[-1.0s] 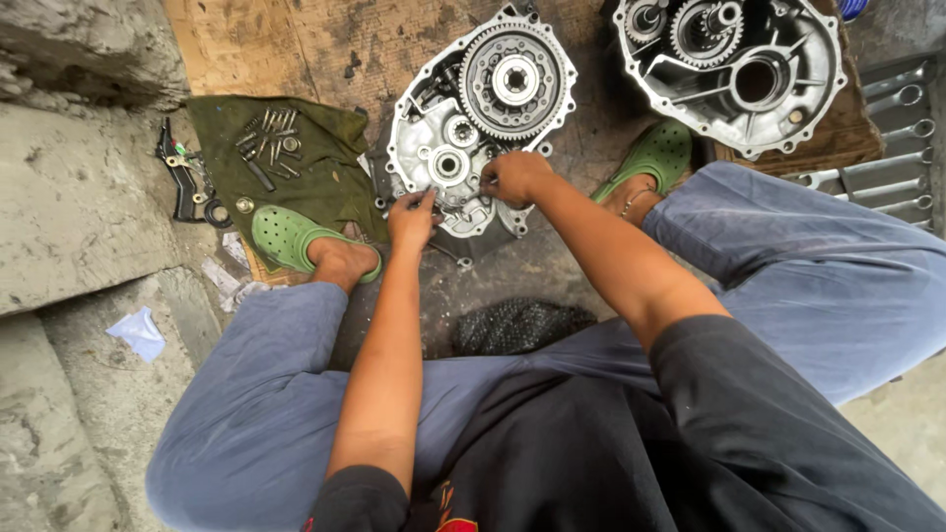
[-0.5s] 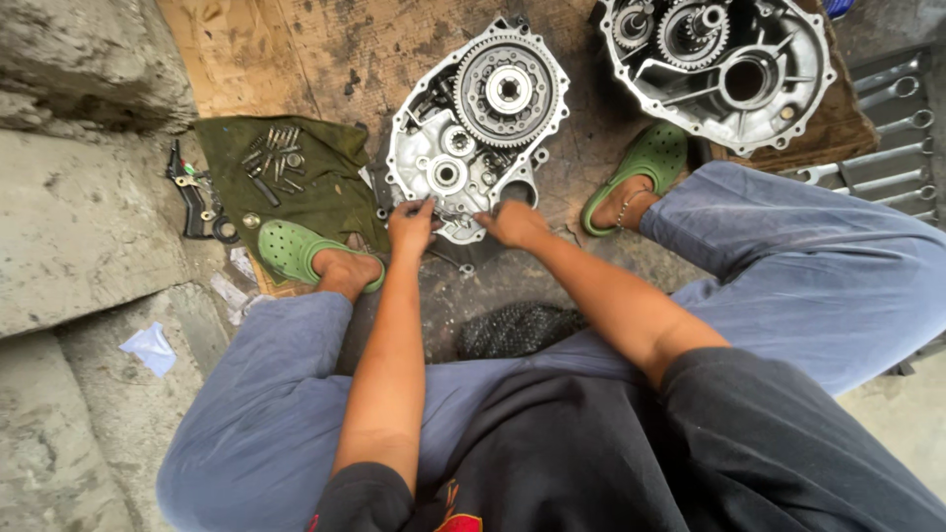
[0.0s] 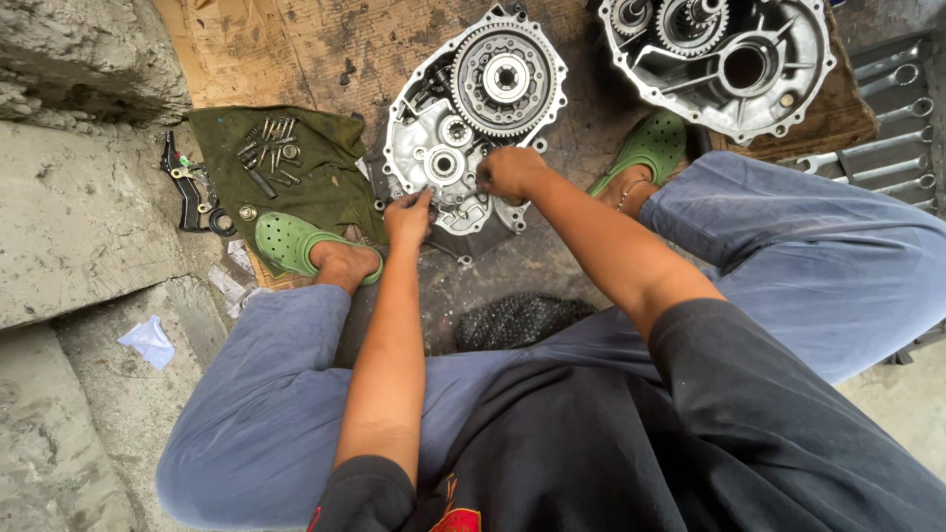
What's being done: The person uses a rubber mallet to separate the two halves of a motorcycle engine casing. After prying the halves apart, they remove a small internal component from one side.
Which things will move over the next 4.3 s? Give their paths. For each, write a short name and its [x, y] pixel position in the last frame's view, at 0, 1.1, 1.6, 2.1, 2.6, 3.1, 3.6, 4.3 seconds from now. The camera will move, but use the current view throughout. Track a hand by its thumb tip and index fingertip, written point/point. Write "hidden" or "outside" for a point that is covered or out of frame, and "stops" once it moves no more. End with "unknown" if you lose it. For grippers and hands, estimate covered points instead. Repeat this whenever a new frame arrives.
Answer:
right hand: [474, 189]/[478, 179] [478, 191]/[480, 176] [459, 188]/[451, 170] [474, 189]/[462, 166] [453, 172]/[450, 162] [457, 182]/[447, 172] [470, 204]/[496, 186] [454, 176]/[458, 166]

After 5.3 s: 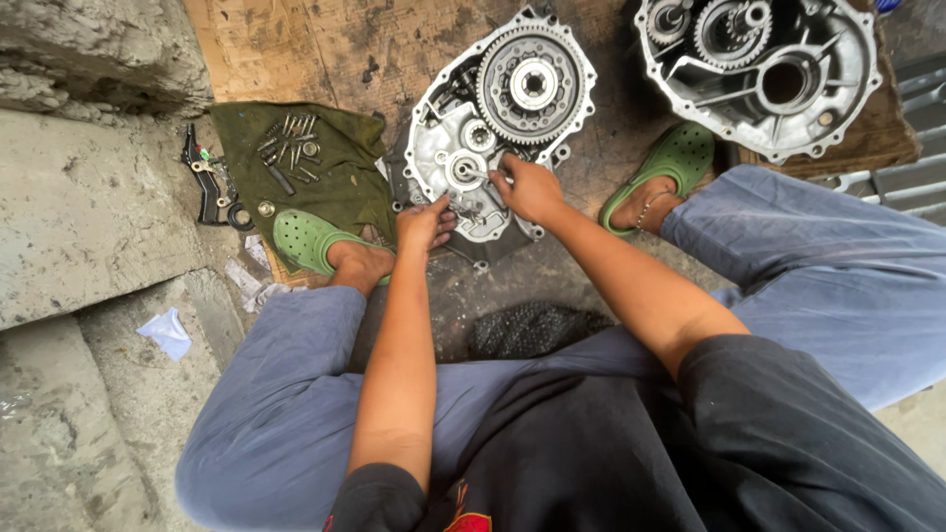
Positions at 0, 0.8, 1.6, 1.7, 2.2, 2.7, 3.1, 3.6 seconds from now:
thin metal pin: [479, 174] [475, 181] [480, 187] [480, 188] [483, 192] [513, 188] [515, 200] hidden
left hand: [450, 191]/[447, 201] [431, 190]/[434, 185] [429, 189]/[434, 175] [430, 189]/[432, 177] [445, 188]/[442, 186] [459, 199]/[444, 186] stops
right hand: [487, 177]/[501, 175] [471, 178]/[488, 170] [485, 181]/[497, 189] [486, 182]/[500, 187] [473, 196]/[482, 200] [506, 193]/[510, 177] [503, 204]/[514, 200] [495, 151]/[507, 143]

